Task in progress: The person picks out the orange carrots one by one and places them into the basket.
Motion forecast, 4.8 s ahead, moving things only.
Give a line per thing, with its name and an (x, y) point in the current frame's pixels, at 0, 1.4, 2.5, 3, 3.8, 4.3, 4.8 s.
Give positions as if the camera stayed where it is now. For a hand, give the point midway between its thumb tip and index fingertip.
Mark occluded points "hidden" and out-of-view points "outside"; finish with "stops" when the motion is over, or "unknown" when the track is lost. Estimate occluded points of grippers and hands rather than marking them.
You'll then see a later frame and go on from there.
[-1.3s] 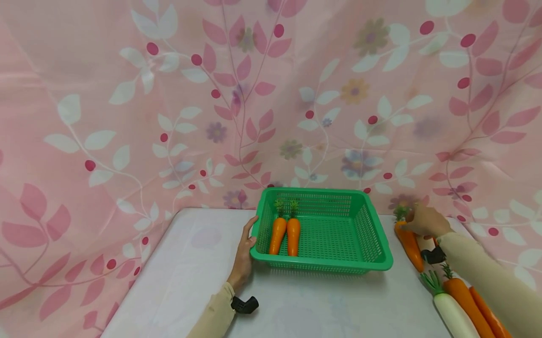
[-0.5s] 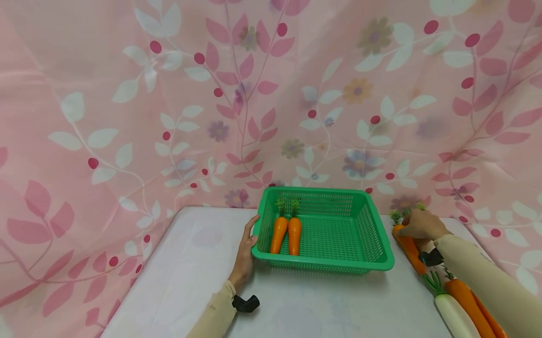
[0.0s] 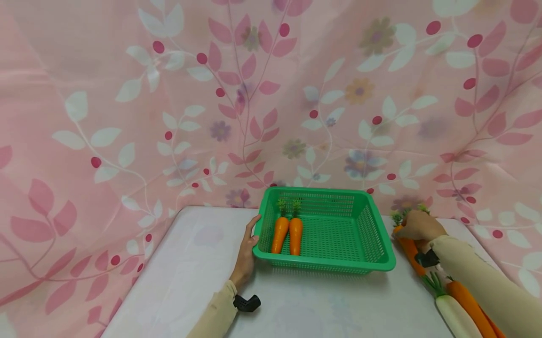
orange carrot: (410, 249) (405, 233) (389, 213) (377, 212) (351, 217) (340, 221) (331, 226)
right hand: (399, 237) (402, 215) (391, 195) (378, 195) (354, 199) (342, 203) (333, 207)

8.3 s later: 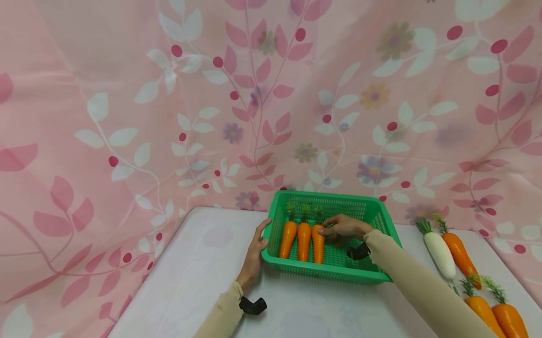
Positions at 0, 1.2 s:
right hand: (320, 231) (334, 225)

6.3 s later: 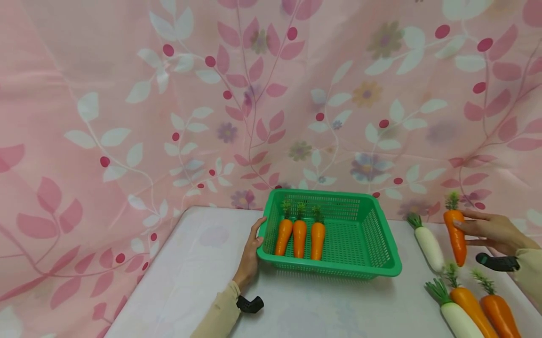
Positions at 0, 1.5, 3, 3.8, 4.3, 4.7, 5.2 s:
glossy dark orange carrot: (456, 235) (415, 225) (365, 224) (345, 229) (336, 232) (333, 235) (329, 239)
right hand: (461, 218) (414, 209) (366, 207) (345, 214) (336, 218) (333, 223) (331, 228)

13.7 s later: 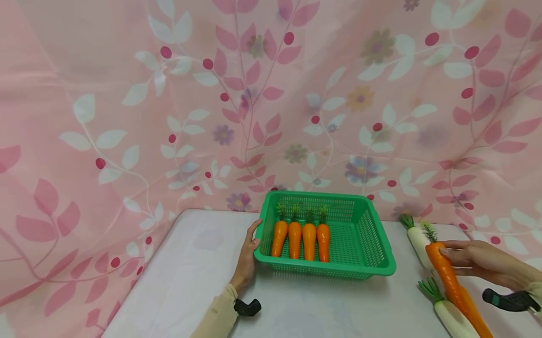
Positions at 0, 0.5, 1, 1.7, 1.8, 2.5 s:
long glossy orange carrot: hidden (425, 258) (405, 249) (377, 236) (372, 234) (350, 227)

